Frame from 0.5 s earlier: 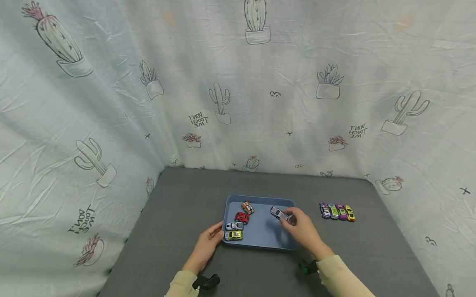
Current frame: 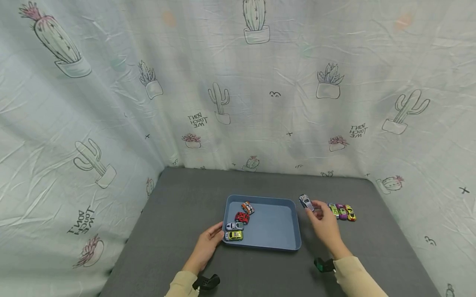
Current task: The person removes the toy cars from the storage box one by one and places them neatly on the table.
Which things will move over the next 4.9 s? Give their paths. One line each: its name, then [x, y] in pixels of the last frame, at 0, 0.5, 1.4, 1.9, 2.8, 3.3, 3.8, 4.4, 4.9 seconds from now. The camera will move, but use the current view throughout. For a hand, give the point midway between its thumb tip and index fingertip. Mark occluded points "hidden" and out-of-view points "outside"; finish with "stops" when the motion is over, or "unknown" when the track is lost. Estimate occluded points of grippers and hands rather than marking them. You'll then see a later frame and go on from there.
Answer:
silver toy car: [306, 203] [340, 204] [360, 211] stops
right hand: [308, 208] [343, 209] [366, 216] [365, 217] [367, 217] [363, 207] [330, 201] [279, 213] [250, 227]

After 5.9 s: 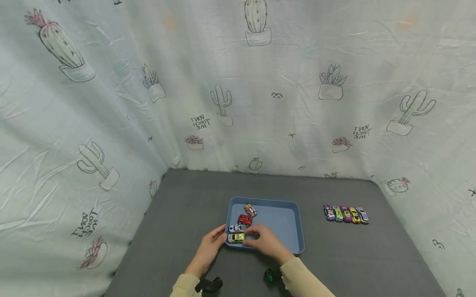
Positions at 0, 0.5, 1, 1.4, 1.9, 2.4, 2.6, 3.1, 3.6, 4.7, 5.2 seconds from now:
yellow and white toy car: [237, 238] [236, 239] [238, 239] [251, 238] [264, 229] [299, 210] [314, 213] [332, 225] [334, 226] stops
right hand: [241, 241] [239, 242] [240, 243] [251, 242] [263, 234] [299, 216] [314, 217] [333, 228] [336, 230] stops

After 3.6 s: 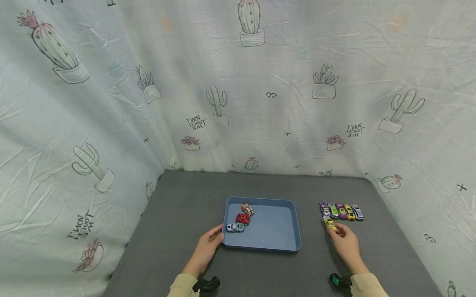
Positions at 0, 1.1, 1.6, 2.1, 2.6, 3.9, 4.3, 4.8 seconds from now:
right hand: [331, 227] [330, 231] [330, 231] [332, 228] [308, 214] [239, 229] [237, 231] [239, 235]

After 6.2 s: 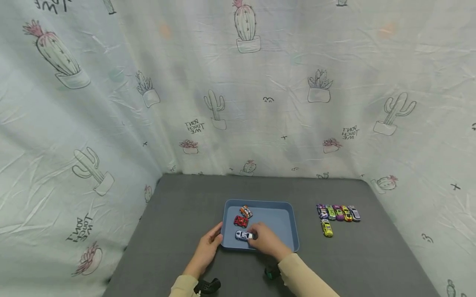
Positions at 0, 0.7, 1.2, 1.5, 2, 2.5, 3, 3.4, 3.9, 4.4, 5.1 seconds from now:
white and blue toy car: [244, 236] [257, 234] [292, 220] [310, 225] [337, 223] [338, 225] [336, 226] stops
right hand: [246, 241] [258, 239] [294, 228] [312, 232] [339, 229] [342, 231] [340, 232] [340, 232] [340, 232] [342, 230] [303, 210]

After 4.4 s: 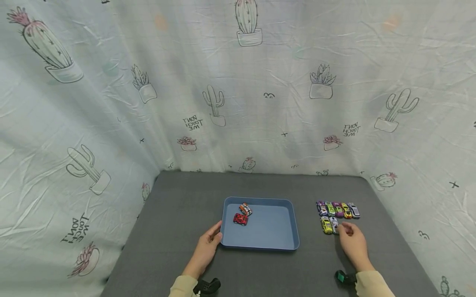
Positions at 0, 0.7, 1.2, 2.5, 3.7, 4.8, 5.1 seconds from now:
red toy car: [241, 219] [241, 219] [241, 219] [241, 220] [261, 212] [324, 215] [343, 216]
right hand: [342, 227] [304, 208] [260, 219] [241, 226] [258, 216] [322, 217] [341, 219]

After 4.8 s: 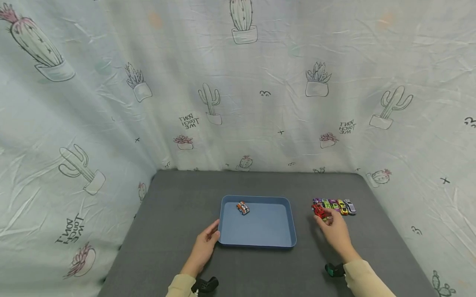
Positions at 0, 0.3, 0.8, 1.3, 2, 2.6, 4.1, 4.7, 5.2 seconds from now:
red toy car: [321, 212] [339, 212] [346, 219] [344, 219] [341, 220] stops
right hand: [319, 214] [337, 215] [347, 221] [345, 223] [344, 222] [346, 221] [274, 208] [244, 214] [242, 214]

